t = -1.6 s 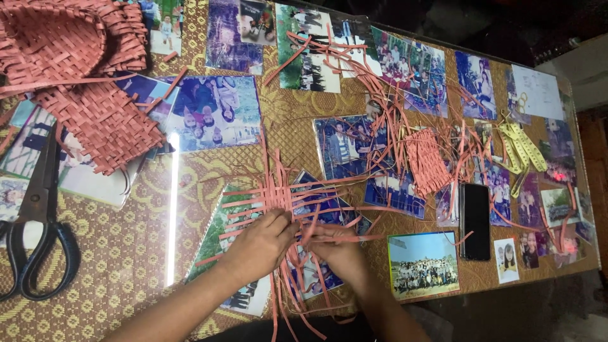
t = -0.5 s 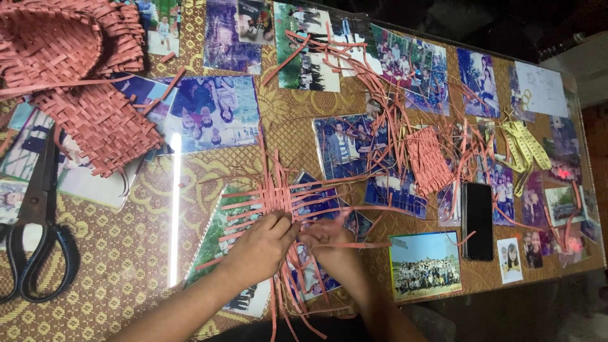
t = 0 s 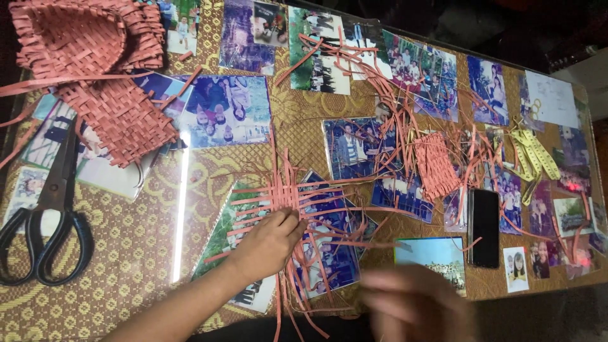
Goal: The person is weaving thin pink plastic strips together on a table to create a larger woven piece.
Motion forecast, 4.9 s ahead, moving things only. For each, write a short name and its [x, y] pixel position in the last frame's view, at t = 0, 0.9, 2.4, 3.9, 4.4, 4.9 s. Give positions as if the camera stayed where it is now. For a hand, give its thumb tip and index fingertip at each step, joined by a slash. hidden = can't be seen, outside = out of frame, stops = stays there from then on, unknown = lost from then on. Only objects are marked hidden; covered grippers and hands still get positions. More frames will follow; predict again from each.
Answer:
right hand: [392, 295]/[365, 278] [309, 208]/[304, 212] [322, 264]/[320, 251] [317, 212]/[303, 201] [309, 204]/[306, 205] [309, 205]/[308, 209]

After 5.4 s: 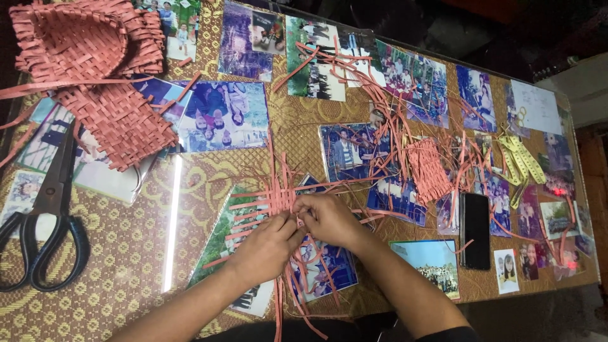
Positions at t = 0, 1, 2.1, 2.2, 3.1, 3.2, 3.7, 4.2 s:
right hand: [306, 212]/[294, 213] [305, 203]/[297, 201] [326, 197]/[317, 199] [325, 197]/[317, 200] [313, 209]/[307, 212] [313, 208]/[309, 215] [312, 201]/[304, 204] [306, 197]/[304, 206]

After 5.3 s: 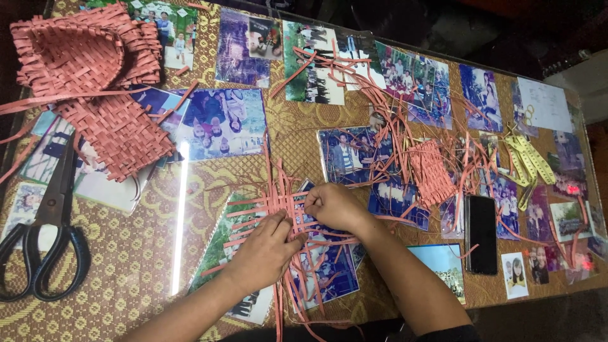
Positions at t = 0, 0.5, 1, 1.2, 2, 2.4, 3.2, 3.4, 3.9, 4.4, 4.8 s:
right hand: [307, 208]/[307, 213] [307, 203]/[306, 206] [305, 204]/[305, 208] [303, 207]/[303, 199] [309, 200]/[302, 195] [307, 198]/[296, 180] [303, 198]/[296, 194] [304, 194]/[298, 191] [303, 191]/[292, 182] [299, 187]/[295, 185] [313, 191]/[307, 195]

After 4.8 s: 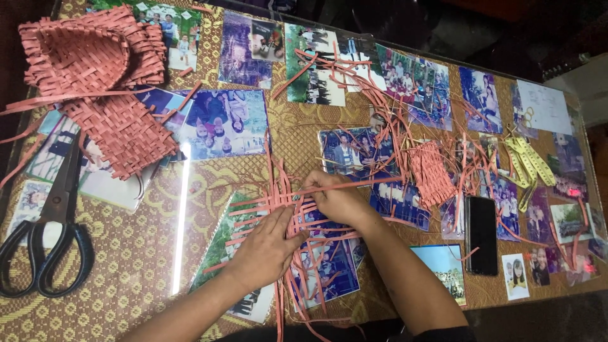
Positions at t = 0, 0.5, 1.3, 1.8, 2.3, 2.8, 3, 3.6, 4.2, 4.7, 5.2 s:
right hand: [314, 191]/[308, 195] [305, 190]/[302, 194] [311, 202]/[303, 189] [313, 194]/[306, 187] [313, 202]/[311, 188] [322, 197]/[302, 189] [312, 190]/[297, 181] [308, 186]/[295, 188] [292, 174]/[295, 174] [317, 195]/[314, 194] [322, 194]/[316, 195]

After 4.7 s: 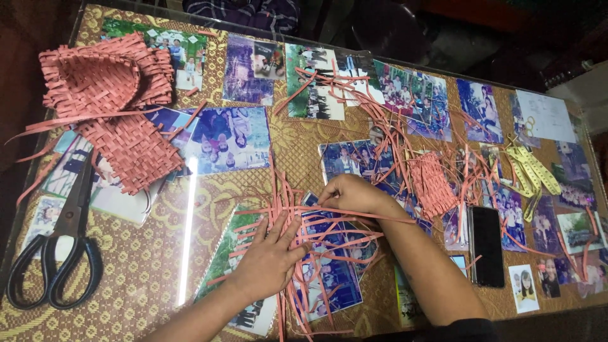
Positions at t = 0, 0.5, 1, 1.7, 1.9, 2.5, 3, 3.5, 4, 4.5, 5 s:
left hand: [299, 263]/[310, 246] [297, 261]/[313, 244] [297, 259]/[311, 242] [297, 261]/[309, 241] [296, 261]/[310, 237] [295, 261]/[306, 243] [297, 257]/[298, 234] [298, 257]/[300, 234] [298, 259]/[308, 232] stops
right hand: [320, 206]/[317, 205] [325, 205]/[319, 206] [334, 224]/[330, 212] [315, 241]/[310, 240] [307, 233]/[306, 240] [310, 248]/[307, 255] [309, 245]/[306, 244] [308, 255]/[308, 255] [310, 246]/[308, 247] [316, 223]/[305, 212] [313, 219]/[302, 215]

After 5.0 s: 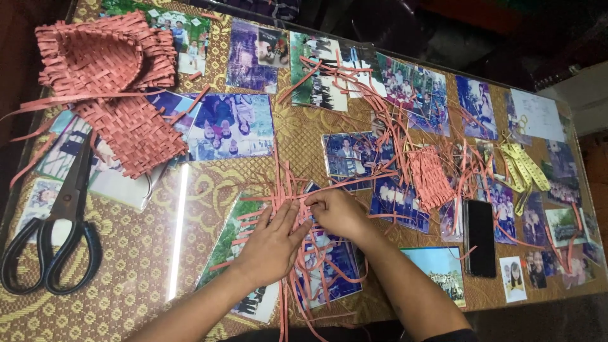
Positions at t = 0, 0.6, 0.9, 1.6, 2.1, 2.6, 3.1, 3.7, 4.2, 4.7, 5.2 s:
right hand: [317, 207]/[305, 204] [317, 231]/[317, 237] [311, 243]/[311, 244] [311, 240]/[306, 232] [309, 241]/[305, 232] [320, 215]/[308, 210] [331, 223]/[306, 200] [317, 213]/[305, 202] [309, 211]/[311, 208] [308, 203]/[304, 202] [303, 194]/[306, 192]

